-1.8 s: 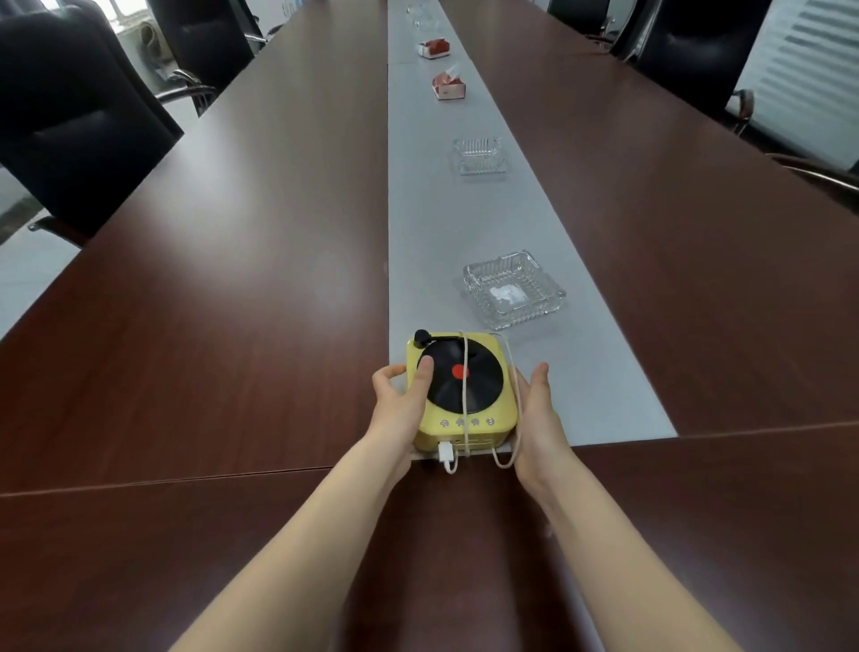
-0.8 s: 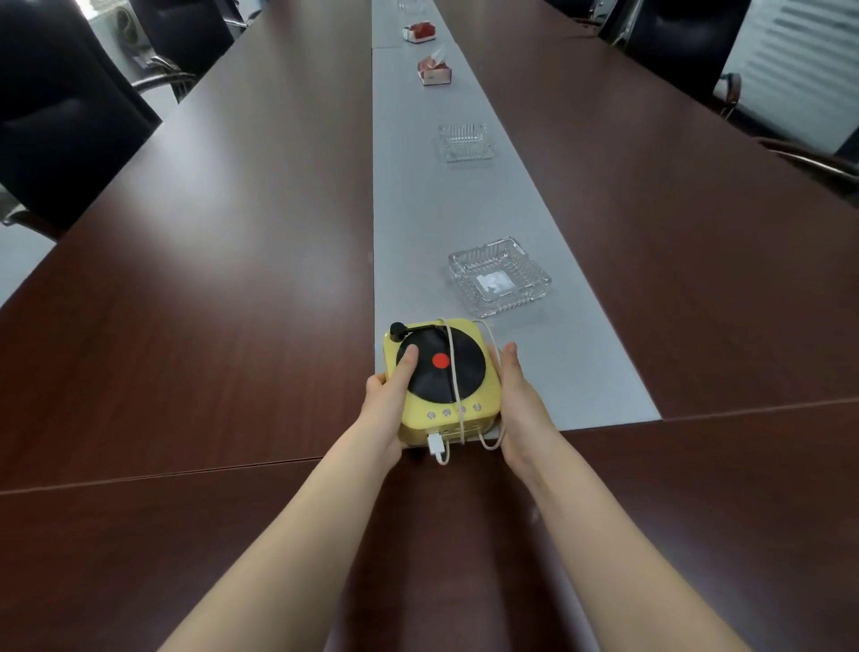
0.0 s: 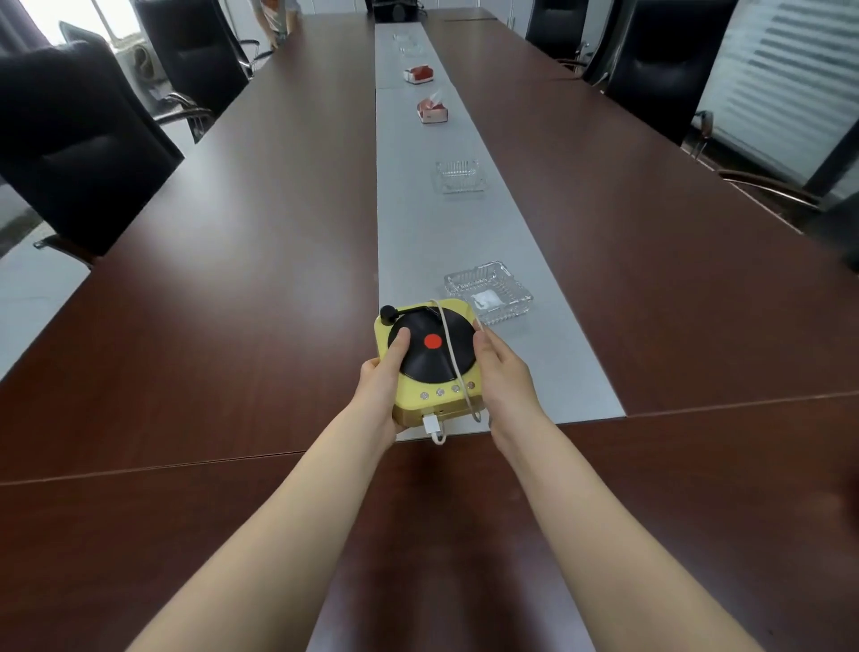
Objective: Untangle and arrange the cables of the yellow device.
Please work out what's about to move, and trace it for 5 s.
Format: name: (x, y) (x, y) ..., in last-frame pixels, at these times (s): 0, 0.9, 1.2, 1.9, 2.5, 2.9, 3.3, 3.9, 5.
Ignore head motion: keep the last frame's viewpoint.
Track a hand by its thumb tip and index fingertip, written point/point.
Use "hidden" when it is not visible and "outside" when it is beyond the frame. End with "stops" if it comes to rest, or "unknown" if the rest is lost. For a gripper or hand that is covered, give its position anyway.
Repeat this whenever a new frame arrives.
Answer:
yellow record-player-style speaker: (431, 360) (453, 363) (456, 365) (454, 365) (459, 373) (469, 380) (466, 377) (461, 375) (440, 371)
white charging cable: (455, 368) (536, 390) (536, 402) (549, 409) (602, 403) (554, 433) (565, 408) (560, 430) (595, 421)
left hand: (416, 326)/(412, 352) (426, 332)/(447, 350) (431, 335)/(450, 352) (427, 336)/(448, 353) (436, 345)/(455, 361) (444, 350)/(460, 369) (444, 347)/(462, 364) (439, 348)/(456, 365) (412, 344)/(419, 362)
right hand: (476, 332)/(467, 319) (628, 369)/(636, 371) (638, 405)/(630, 411) (520, 328)/(512, 317) (502, 348)/(498, 349) (543, 353)/(545, 354) (588, 368)/(596, 372) (607, 432)/(611, 437) (487, 372)/(463, 371)

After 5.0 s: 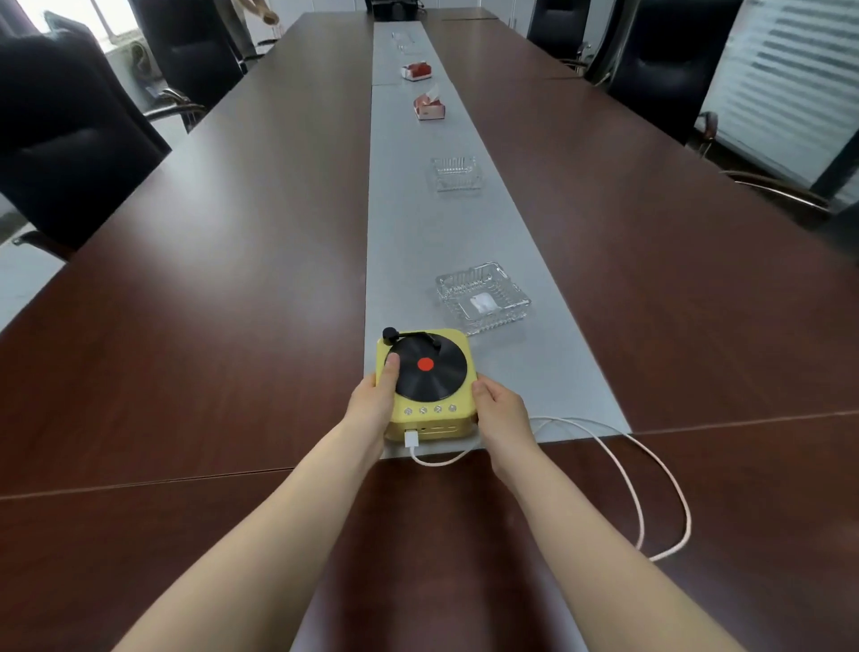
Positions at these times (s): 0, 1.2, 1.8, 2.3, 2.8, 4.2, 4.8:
white charging cable: (597, 441) (569, 475) (586, 469) (584, 471) (581, 462) outside outside
left hand: (396, 352)/(405, 371) (439, 404)/(436, 405) (617, 524)/(633, 536) (674, 494)/(693, 519) (692, 477)/(714, 493) unknown
right hand: (478, 384)/(452, 383) (623, 432)/(610, 430) (685, 524)/(693, 524) (684, 534)/(683, 530) (699, 554)/(711, 555) unknown

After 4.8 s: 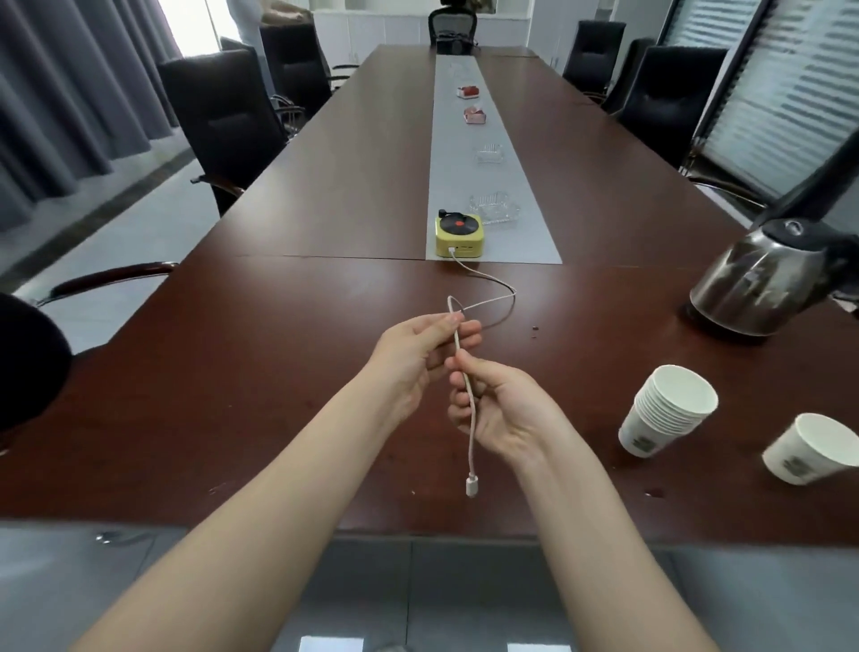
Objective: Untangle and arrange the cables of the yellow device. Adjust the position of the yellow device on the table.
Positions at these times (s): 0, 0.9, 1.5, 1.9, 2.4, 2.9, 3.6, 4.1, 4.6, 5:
white charging cable: (459, 309) (338, 519) (362, 544) (386, 512) (404, 476) (475, 397) stops
left hand: (462, 316)/(468, 319) (354, 568)/(360, 572) (359, 625)/outside (386, 585)/(385, 612) (396, 574)/(397, 605) (414, 475)/(415, 507) (431, 249)/(441, 263) (428, 209)/(429, 223) (425, 214)/(420, 226) (448, 223)/(437, 225)
right hand: (446, 353)/(442, 366) (343, 584)/(323, 638) outside (370, 611)/(368, 647) (388, 592)/(386, 620) (415, 483)/(408, 512) (475, 258)/(469, 276) (474, 220)/(473, 231) (478, 212)/(482, 227) (479, 226)/(481, 237)

